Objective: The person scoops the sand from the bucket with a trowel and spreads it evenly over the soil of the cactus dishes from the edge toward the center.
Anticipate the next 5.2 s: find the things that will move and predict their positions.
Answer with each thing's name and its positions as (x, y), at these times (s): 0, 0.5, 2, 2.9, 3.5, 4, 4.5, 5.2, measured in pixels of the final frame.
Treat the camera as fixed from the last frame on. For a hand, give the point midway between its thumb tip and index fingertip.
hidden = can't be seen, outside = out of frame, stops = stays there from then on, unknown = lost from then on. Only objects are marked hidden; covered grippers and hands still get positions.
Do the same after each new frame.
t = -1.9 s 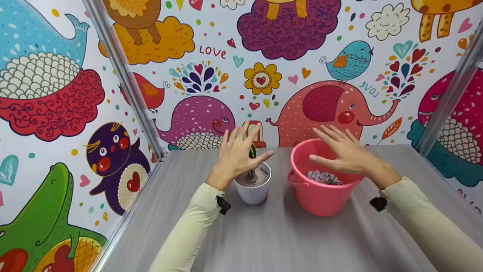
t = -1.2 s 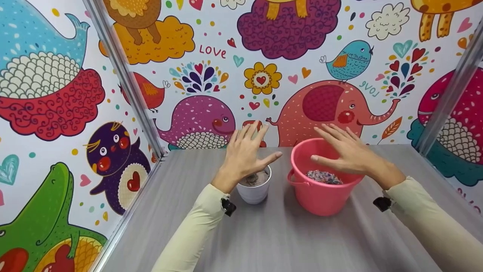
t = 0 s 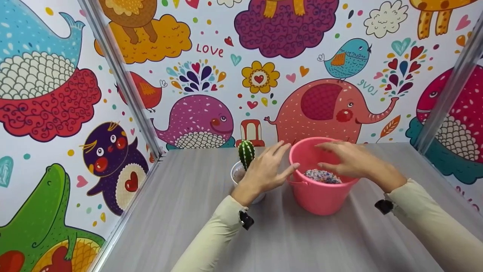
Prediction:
light blue plastic trowel: hidden hidden (319, 174) (317, 171) (317, 165) (319, 163) (316, 159) (308, 154)
right hand: (317, 161) (319, 175) (334, 182) (329, 175) (333, 171) (337, 170) (335, 166) (326, 162)

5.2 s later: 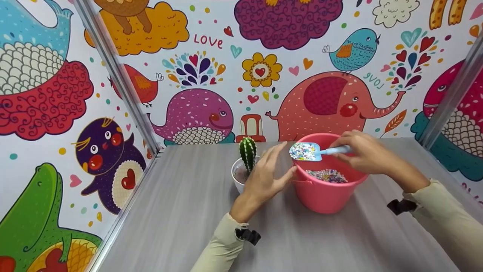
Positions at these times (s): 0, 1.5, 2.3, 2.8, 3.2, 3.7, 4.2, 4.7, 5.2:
light blue plastic trowel: (312, 152) (282, 155) (280, 154) stops
left hand: (291, 158) (253, 170) (251, 172) stops
right hand: (332, 160) (300, 159) (298, 156) (295, 157) stops

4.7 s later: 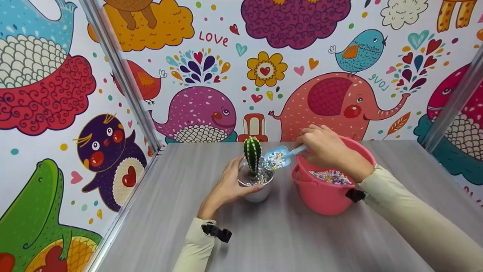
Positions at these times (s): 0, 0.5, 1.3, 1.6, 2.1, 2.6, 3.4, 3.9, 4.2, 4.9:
right hand: (298, 157) (298, 156) (297, 155) (297, 155) (296, 154) (296, 154) (297, 152) (296, 151) (295, 151) (292, 150)

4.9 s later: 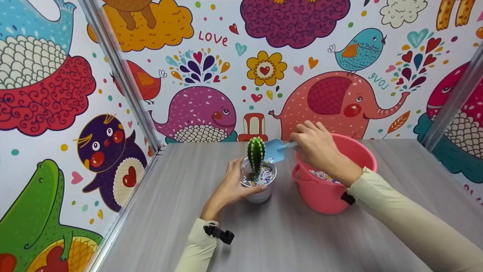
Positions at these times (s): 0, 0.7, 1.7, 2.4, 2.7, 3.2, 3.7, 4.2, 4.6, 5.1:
light blue plastic trowel: (278, 149) (277, 146) (299, 140) (320, 145) (327, 146) (330, 159) (330, 163) (328, 167) (326, 169) (325, 172)
left hand: (255, 174) (254, 173) (247, 153) (275, 162) (285, 167) (301, 167) (305, 164) stops
right hand: (292, 149) (290, 146) (316, 149) (340, 154) (346, 156) (346, 162) (339, 160) (336, 167) (337, 170) (338, 174)

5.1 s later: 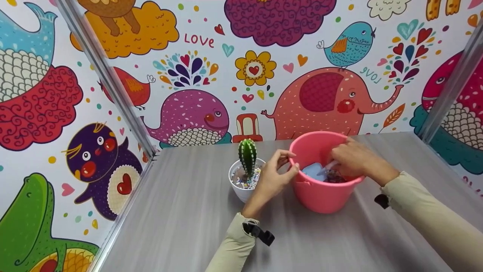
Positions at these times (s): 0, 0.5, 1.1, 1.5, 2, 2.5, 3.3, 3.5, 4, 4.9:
light blue plastic trowel: (319, 171) (317, 172) (316, 172) (320, 168) (321, 164) (323, 160) (319, 157) (313, 155) (297, 155) (281, 151)
left hand: (296, 164) (297, 164) (297, 164) (297, 165) (297, 165) (297, 164) (282, 161) (268, 161) (237, 161) (250, 175)
right hand: (332, 173) (329, 172) (330, 173) (333, 170) (335, 169) (339, 167) (336, 163) (330, 162) (315, 160) (295, 156)

